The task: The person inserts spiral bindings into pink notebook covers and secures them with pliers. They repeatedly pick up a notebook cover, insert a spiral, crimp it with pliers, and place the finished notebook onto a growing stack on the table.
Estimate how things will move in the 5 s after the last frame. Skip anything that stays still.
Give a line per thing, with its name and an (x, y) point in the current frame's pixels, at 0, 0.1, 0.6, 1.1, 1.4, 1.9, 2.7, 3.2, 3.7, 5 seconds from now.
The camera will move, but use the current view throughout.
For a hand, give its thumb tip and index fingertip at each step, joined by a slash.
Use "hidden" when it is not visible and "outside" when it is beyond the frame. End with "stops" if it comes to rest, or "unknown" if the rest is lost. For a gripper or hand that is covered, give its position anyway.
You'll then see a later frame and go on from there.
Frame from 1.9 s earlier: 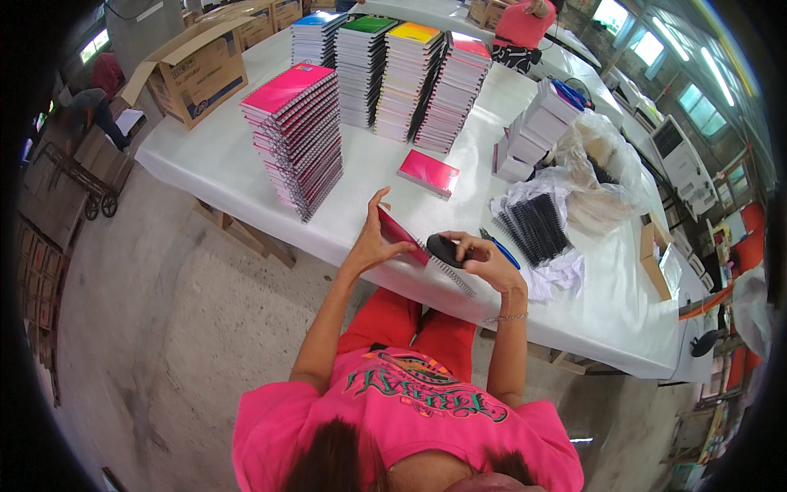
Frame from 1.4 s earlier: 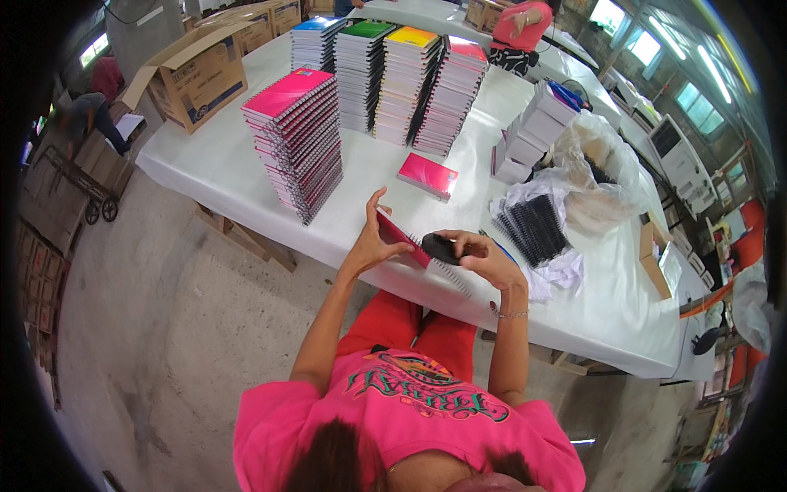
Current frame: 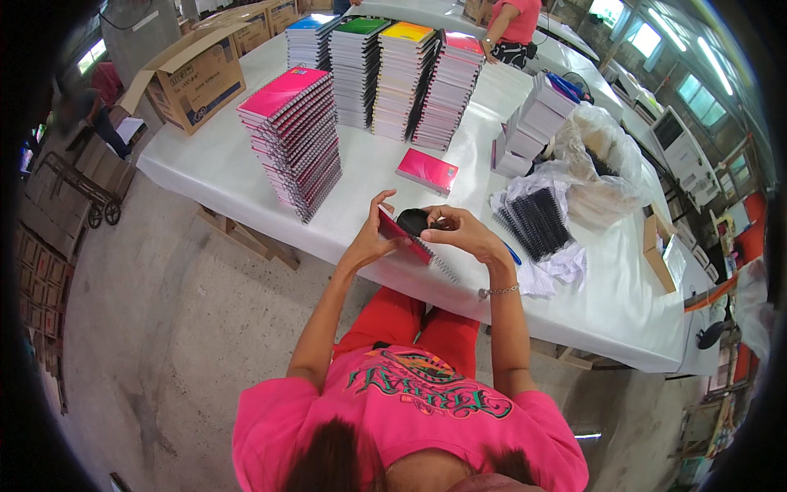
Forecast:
pink notebook: (405, 237) (404, 237) (406, 239) (406, 237) (408, 236) (430, 229) (433, 229) (432, 231) (432, 232) (425, 228)
black oval rubber pad: (413, 221) (413, 224) (412, 225) (423, 214) (413, 223) (465, 218) stops
blue-handled pliers: (512, 253) (512, 253) (512, 253) (512, 253) (512, 253) (512, 253) (493, 238) (496, 258) (486, 255) (445, 268)
black spiral coil: (430, 252) (429, 248) (427, 250) (419, 241) (419, 240) (430, 217) (433, 218) (432, 221) (432, 222) (424, 214)
left hand: (412, 247)/(390, 193) (412, 248)/(389, 193) (413, 248)/(393, 194) (415, 248)/(396, 193) (415, 247)/(398, 193) (417, 222)/(403, 205) (411, 226)/(412, 215) (410, 230)/(413, 217) (407, 231)/(413, 219) (402, 224)/(406, 207)
right hand: (423, 237)/(433, 233) (425, 236)/(429, 233) (417, 236)/(426, 229) (422, 231)/(432, 224) (421, 228)/(428, 224) (461, 209)/(475, 199) (487, 248)/(508, 238) (512, 248)/(494, 238) (514, 248)/(484, 232) (439, 279)/(436, 257)

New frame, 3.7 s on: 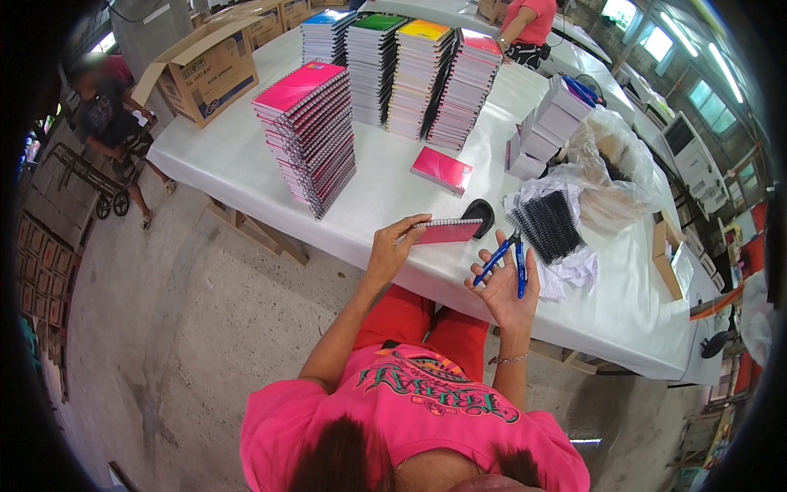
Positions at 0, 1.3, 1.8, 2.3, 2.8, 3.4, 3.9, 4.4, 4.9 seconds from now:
pink notebook: (446, 231) (439, 227) (438, 225) (439, 226) (443, 221) (441, 221) (370, 135) (294, 78) (293, 82)
blue-handled pliers: (508, 258) (464, 271) (463, 271) (461, 271) (442, 251) (442, 268) (508, 244) stops
black spiral coil: (446, 221) (439, 214) (438, 211) (440, 214) (444, 210) (443, 211) (369, 101) hidden hidden
left hand: (421, 230)/(427, 218) (416, 223)/(420, 206) (425, 226)/(422, 208) (426, 225)/(425, 216) (421, 219)/(425, 208) (414, 226)/(423, 208) (340, 122)/(328, 105) (253, 68)/(246, 72) (256, 75)/(252, 82)
right hand: (528, 251)/(498, 233) (453, 279)/(449, 257) (447, 282)/(448, 260) (443, 283)/(447, 260) (416, 270)/(441, 229) (428, 266)/(413, 262) (487, 254)/(512, 239) (493, 253)/(514, 242) (494, 253)/(514, 242)

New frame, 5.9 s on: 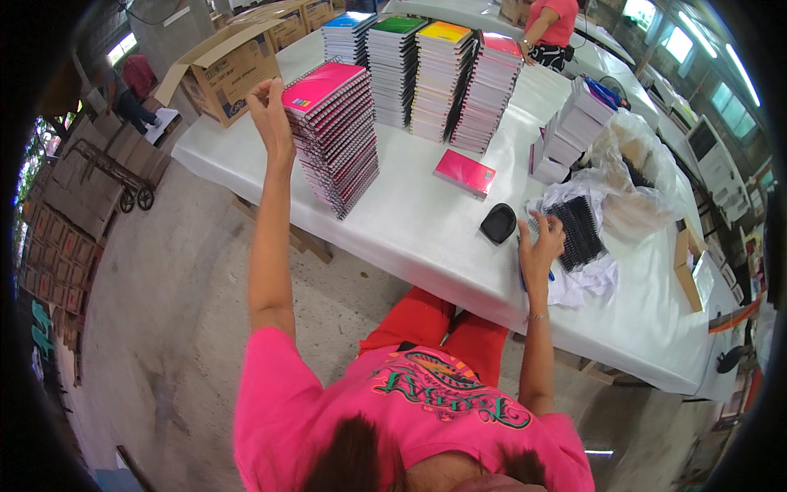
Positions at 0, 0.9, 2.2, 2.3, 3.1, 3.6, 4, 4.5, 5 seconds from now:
pink notebook: (465, 171) (466, 169) (444, 238) stops
left hand: (276, 81)/(272, 83) (401, 194)/(404, 194) (424, 233)/(441, 222) (424, 239)/(439, 227) (475, 252)/(449, 230) (472, 250)/(452, 231) (470, 252)/(453, 232) (469, 251)/(453, 233) (472, 253)/(458, 236)
right hand: (521, 224)/(533, 214) (483, 172)/(487, 167) (580, 252)/(593, 244) (578, 253)/(589, 246) (594, 250)/(599, 248) (595, 251)/(597, 248) (595, 250)/(598, 248) (597, 250)/(601, 248) (616, 242)/(617, 236)

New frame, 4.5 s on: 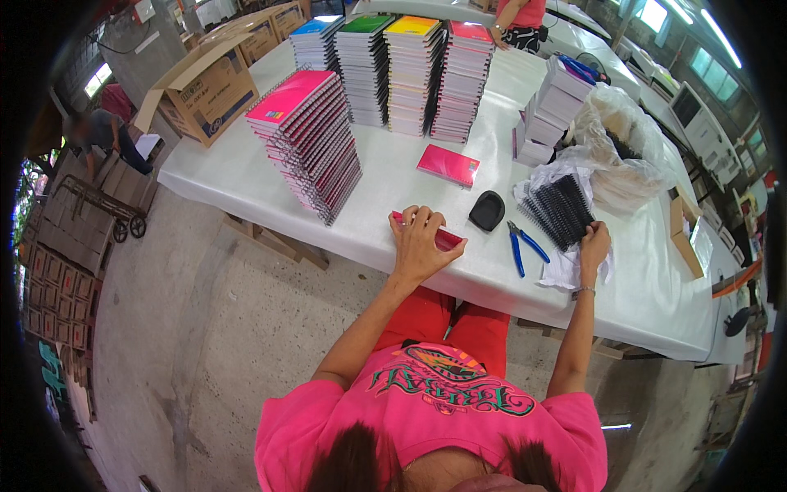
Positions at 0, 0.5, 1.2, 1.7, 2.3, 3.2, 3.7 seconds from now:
black spiral coil: hidden (603, 193) (512, 236) (506, 245) (499, 248) (501, 244) (500, 239)
left hand: (460, 243)/(441, 227) (463, 244)/(447, 230) (460, 240)/(451, 229) (461, 240)/(452, 228) (459, 240)/(456, 226) (455, 231)/(460, 211) (434, 223)/(426, 202)
right hand: (590, 227)/(593, 224) (608, 217)/(608, 211) (494, 224)/(494, 214) (476, 235)/(474, 225) (473, 240)/(471, 229) (468, 227)/(471, 224) (466, 221)/(467, 219)

